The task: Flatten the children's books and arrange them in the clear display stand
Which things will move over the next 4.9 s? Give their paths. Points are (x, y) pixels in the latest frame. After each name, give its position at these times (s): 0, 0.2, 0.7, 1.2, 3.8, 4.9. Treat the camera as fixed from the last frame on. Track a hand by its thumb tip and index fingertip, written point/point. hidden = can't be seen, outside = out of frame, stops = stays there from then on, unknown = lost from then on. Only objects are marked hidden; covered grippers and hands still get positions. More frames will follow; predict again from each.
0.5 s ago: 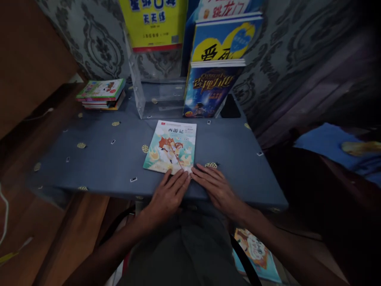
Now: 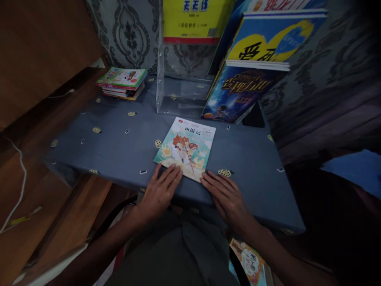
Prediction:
white and teal Journey to the West book: (186, 148) (186, 148) (186, 148) (186, 148) (192, 147) (196, 133)
left hand: (169, 187)/(184, 172) (152, 180)/(168, 165) (150, 177)/(165, 164) (150, 176)/(164, 165) (184, 122)/(180, 119) (182, 132)/(185, 116)
right hand: (211, 192)/(197, 179) (210, 191)/(197, 178) (176, 185)/(166, 173) (182, 191)/(178, 170) (210, 129)/(215, 121) (211, 132)/(200, 129)

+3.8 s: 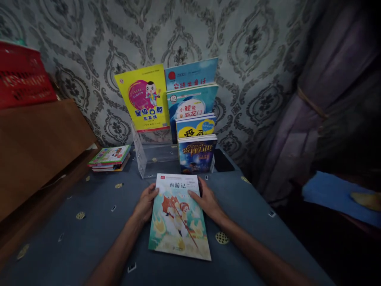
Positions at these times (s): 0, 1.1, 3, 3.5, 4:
white and teal Journey to the West book: (178, 212) (174, 199) (157, 177) (157, 177) (154, 175)
left hand: (162, 188)/(160, 184) (161, 202)/(162, 183) (146, 187)/(143, 171) (145, 188)/(143, 175) unknown
right hand: (188, 189)/(191, 177) (184, 198)/(177, 193) (173, 187)/(173, 178) (176, 185)/(174, 178) (173, 180)/(172, 171)

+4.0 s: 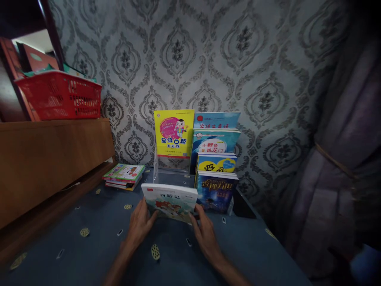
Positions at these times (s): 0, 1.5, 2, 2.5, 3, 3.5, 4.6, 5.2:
white and teal Journey to the West book: (170, 203) (165, 201) (166, 196) (166, 174) (164, 155) (169, 152) (172, 153) (173, 152)
right hand: (190, 214)/(188, 204) (185, 209)/(182, 194) (187, 204)/(181, 189) (184, 181)/(179, 168) (185, 161)/(180, 151) (184, 155)/(182, 148) (187, 146)/(177, 140) (182, 159)/(176, 153)

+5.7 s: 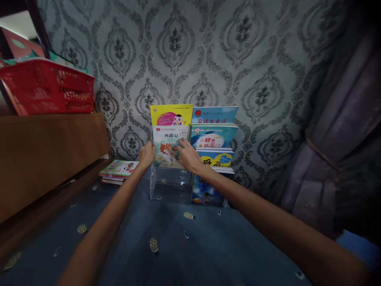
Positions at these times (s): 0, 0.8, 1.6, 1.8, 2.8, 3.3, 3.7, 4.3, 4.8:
left hand: (153, 147)/(154, 147) (153, 147)/(154, 146) (154, 146)/(154, 143) (154, 146)/(154, 143) (154, 141)/(156, 142) (155, 138)/(157, 138) (156, 139)/(157, 139) (156, 141)/(157, 138) (156, 145)/(155, 139)
right hand: (179, 154)/(174, 149) (180, 155)/(174, 150) (181, 157)/(174, 154) (181, 157)/(175, 155) (182, 160)/(175, 159) (186, 173)/(177, 171) (185, 177)/(175, 175) (190, 210)/(180, 207) (195, 222)/(185, 218)

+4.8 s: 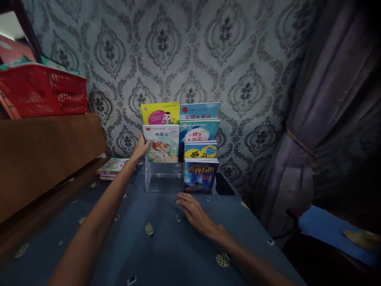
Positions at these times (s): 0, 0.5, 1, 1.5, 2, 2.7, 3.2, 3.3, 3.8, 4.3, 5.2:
green-bordered picture puzzle book: (114, 165) (114, 165) (114, 165) (114, 165) (114, 165) (114, 165) (120, 164) (121, 164) (117, 174) (110, 202) (124, 223)
left hand: (149, 141)/(148, 135) (149, 142)/(147, 140) (149, 139)/(148, 137) (148, 142)/(147, 137) (143, 158)/(143, 152) (131, 176)/(126, 165) (124, 177)/(124, 172) (123, 178)/(123, 174) (118, 192)/(119, 188) (101, 222)/(103, 213) (114, 211)/(112, 202)
right hand: (185, 207)/(176, 204) (186, 217)/(178, 215) (187, 217)/(179, 215) (188, 216)/(180, 215) (187, 216)/(180, 215) (186, 216)/(179, 217) (185, 216)/(179, 217) (185, 216)/(179, 217) (186, 217)/(179, 217) (186, 218)/(179, 219) (187, 220)/(180, 220)

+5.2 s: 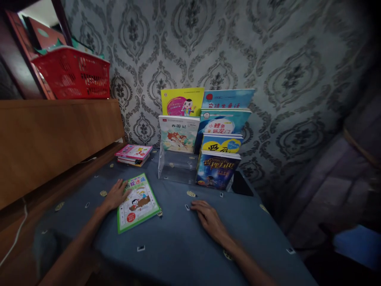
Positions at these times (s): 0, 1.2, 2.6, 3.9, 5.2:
green-bordered picture puzzle book: (137, 202) (204, 233) (207, 230) stops
left hand: (129, 190)/(127, 183) (191, 210)/(189, 195) (184, 202)/(188, 198) (209, 216)/(213, 208) (227, 285)/(238, 282)
right hand: (197, 211)/(189, 209) (203, 207)/(193, 202) (195, 213)/(199, 198) (217, 202)/(207, 194) (213, 205)/(208, 194)

